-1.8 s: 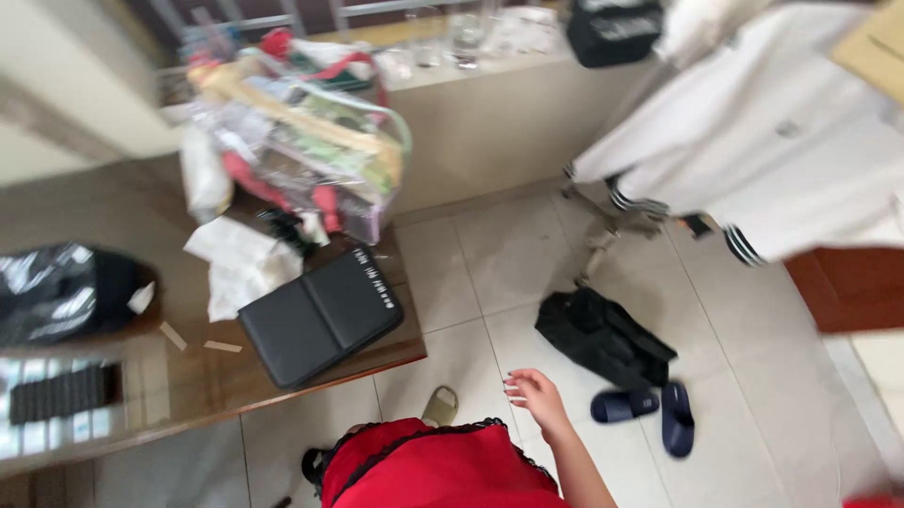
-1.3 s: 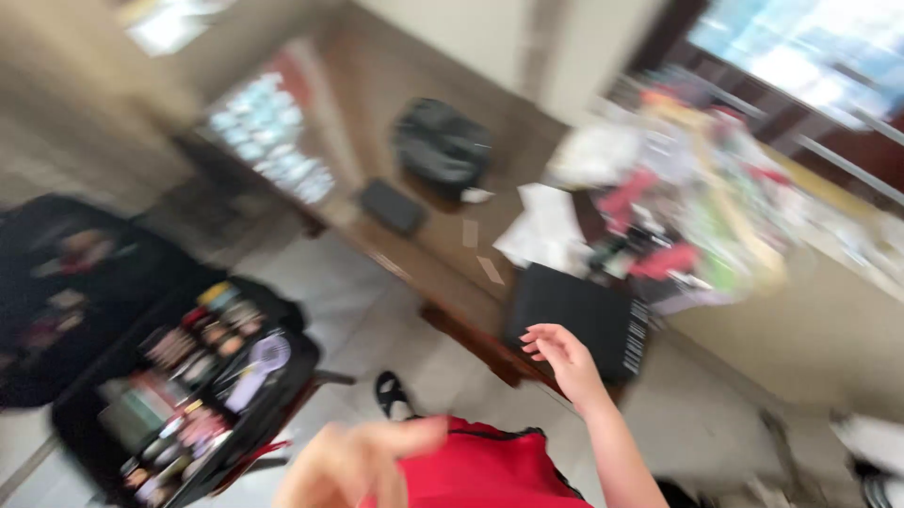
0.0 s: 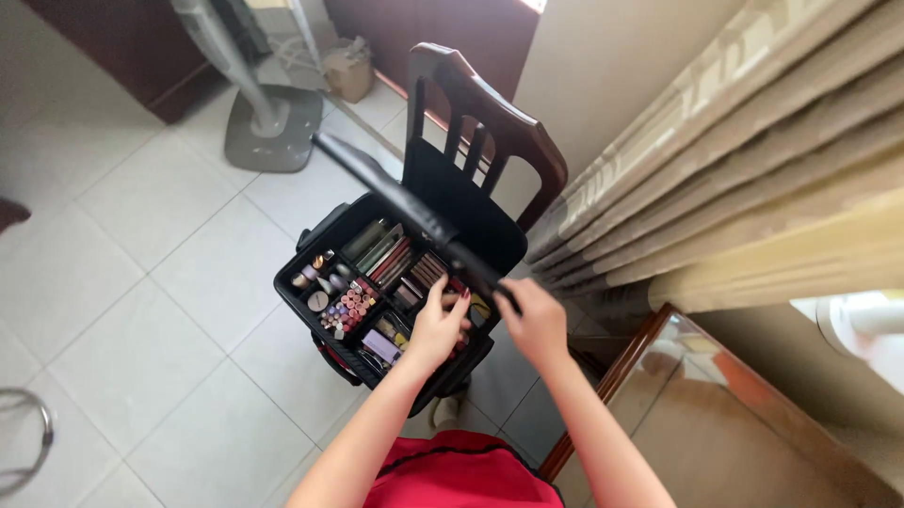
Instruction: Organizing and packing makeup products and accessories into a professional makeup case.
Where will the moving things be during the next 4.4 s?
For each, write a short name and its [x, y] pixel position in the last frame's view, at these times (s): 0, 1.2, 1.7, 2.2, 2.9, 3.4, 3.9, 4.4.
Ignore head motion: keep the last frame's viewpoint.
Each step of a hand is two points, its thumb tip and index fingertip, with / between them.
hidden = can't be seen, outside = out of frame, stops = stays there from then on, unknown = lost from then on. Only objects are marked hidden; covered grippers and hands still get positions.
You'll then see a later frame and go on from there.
black padded divider panel: [466, 205] [650, 205] [541, 336] [427, 473] [116, 305] [17, 305] [97, 221] [185, 174]
large black makeup case with hinged lid: [395, 282] [397, 264] [427, 267] stops
left hand: [468, 294]/[449, 279] [532, 294]/[526, 238] [384, 408]/[399, 394] [305, 399]/[328, 389] outside outside [5, 260]/[14, 247] [78, 176]/[88, 177]
right hand: [496, 295]/[498, 283] [746, 294]/[766, 280] unknown

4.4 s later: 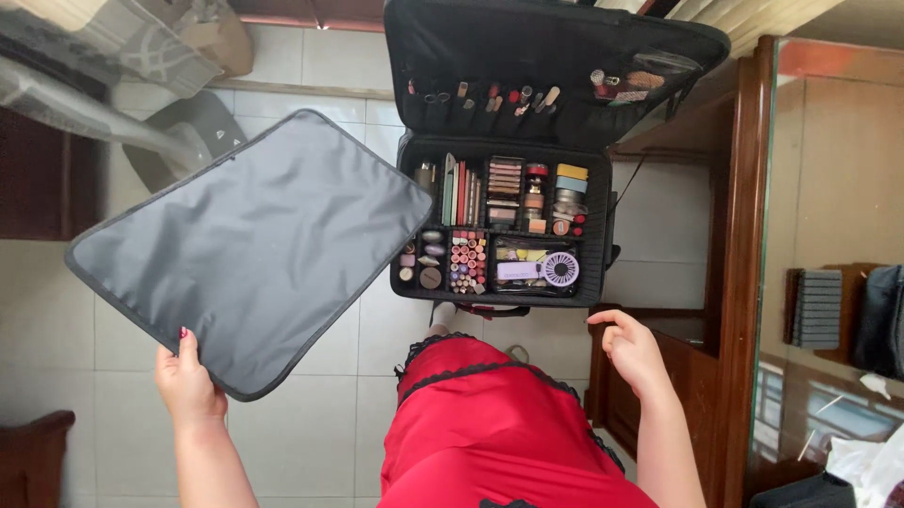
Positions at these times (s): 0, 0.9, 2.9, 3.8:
black padded divider panel: [254, 251] [290, 223] [271, 378] [269, 247]
left hand: [184, 331]/[189, 325] [191, 277]/[196, 268] [232, 490]/[224, 485] [220, 338]/[221, 326]
right hand: [624, 353]/[589, 331] [604, 348]/[576, 329] [476, 283]/[472, 272] [541, 317]/[528, 312]

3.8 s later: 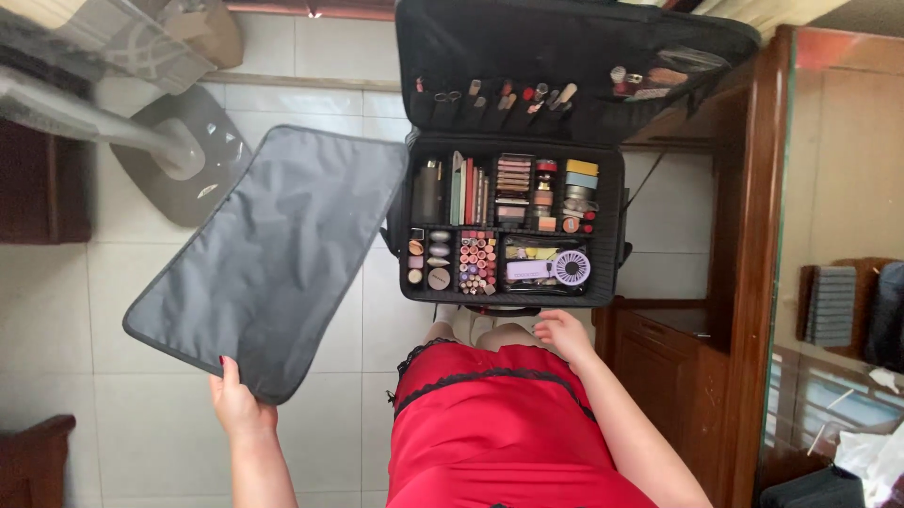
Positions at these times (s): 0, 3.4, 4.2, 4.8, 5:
black padded divider panel: [271, 261] [277, 368] [282, 289] [260, 340] [259, 335]
left hand: [224, 359]/[225, 346] [248, 464]/[243, 456] [239, 387]/[238, 374] [222, 419]/[222, 410] [222, 418]/[223, 408]
right hand: [551, 323]/[538, 317] [493, 303]/[482, 294] [502, 290]/[505, 272] [486, 278]/[494, 267] [490, 284]/[498, 265]

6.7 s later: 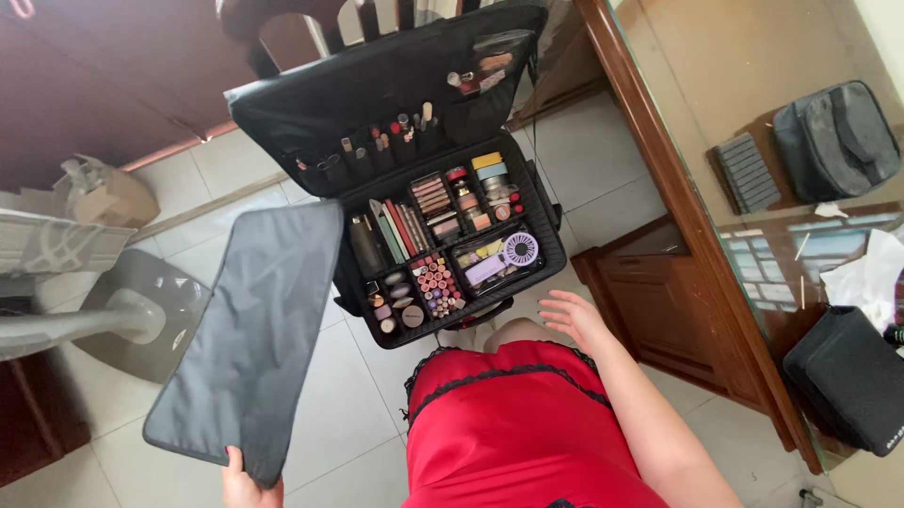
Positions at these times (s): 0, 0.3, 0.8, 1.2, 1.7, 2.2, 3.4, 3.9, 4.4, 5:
black padded divider panel: [254, 336] [285, 336] [369, 327] [425, 309] [455, 257] [442, 228] [430, 219] [455, 220] [474, 234] [474, 234]
left hand: [228, 446]/[238, 429] [242, 438]/[248, 424] [296, 420]/[300, 409] [348, 386]/[350, 376] [377, 315]/[370, 307] [385, 292]/[354, 270] [410, 277]/[412, 228] [432, 282]/[434, 225] [485, 298]/[479, 258] [643, 373]/[627, 341]
right hand: [553, 303]/[549, 293] [557, 303]/[551, 296] [553, 250]/[530, 258] [549, 253]/[542, 255] [569, 248]/[568, 244] [552, 257]/[555, 237] [502, 249]/[473, 213] [590, 323]/[585, 291] [723, 406]/[731, 398] [848, 388]/[825, 388]

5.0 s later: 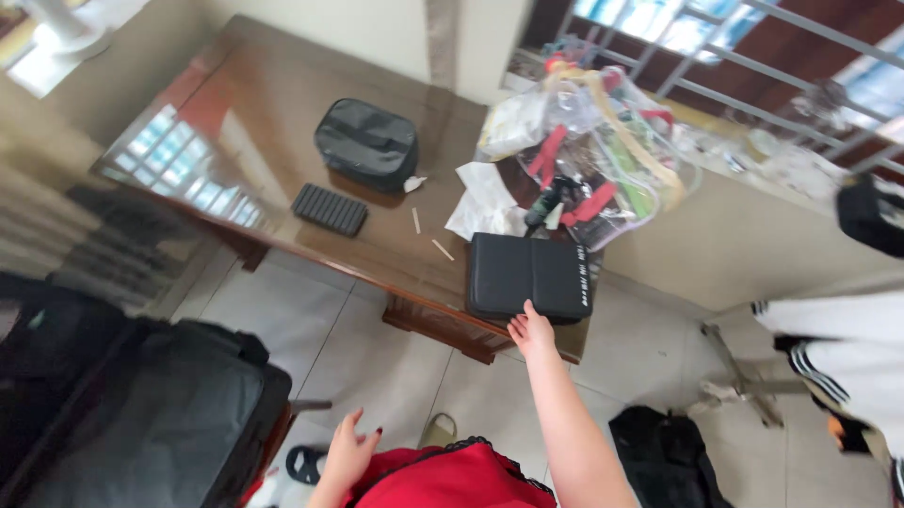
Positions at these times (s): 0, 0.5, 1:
black zip case with white lettering: [528, 278] [519, 325] [257, 412]
left hand: [377, 431]/[358, 410] [371, 376]/[386, 370] [216, 455]/[231, 442]
right hand: [527, 300]/[525, 309] [541, 355]/[536, 345] [283, 385]/[278, 392]

